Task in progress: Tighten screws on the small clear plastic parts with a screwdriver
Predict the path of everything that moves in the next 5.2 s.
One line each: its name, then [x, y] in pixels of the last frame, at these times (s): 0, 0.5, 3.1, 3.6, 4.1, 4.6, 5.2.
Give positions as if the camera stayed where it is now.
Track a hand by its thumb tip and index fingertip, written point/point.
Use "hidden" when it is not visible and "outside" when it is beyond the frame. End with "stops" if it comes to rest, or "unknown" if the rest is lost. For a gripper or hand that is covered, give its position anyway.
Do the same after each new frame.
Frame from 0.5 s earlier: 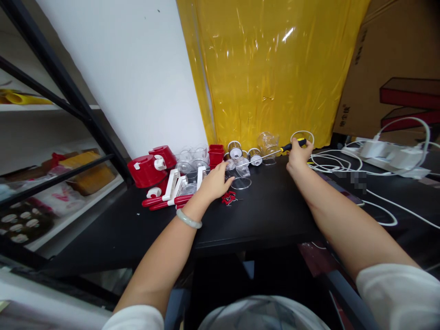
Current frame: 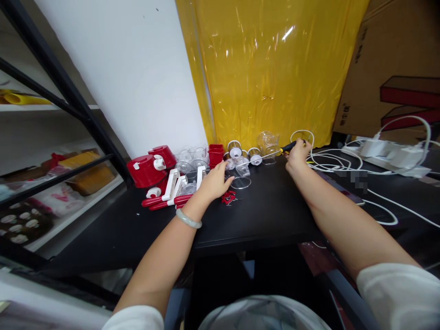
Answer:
right hand: [298, 141]/[301, 139] [300, 142]/[302, 141] [302, 139]/[301, 139] [303, 138]/[302, 138] [303, 142]/[301, 138] [300, 138]/[304, 135] [304, 133]/[307, 135]

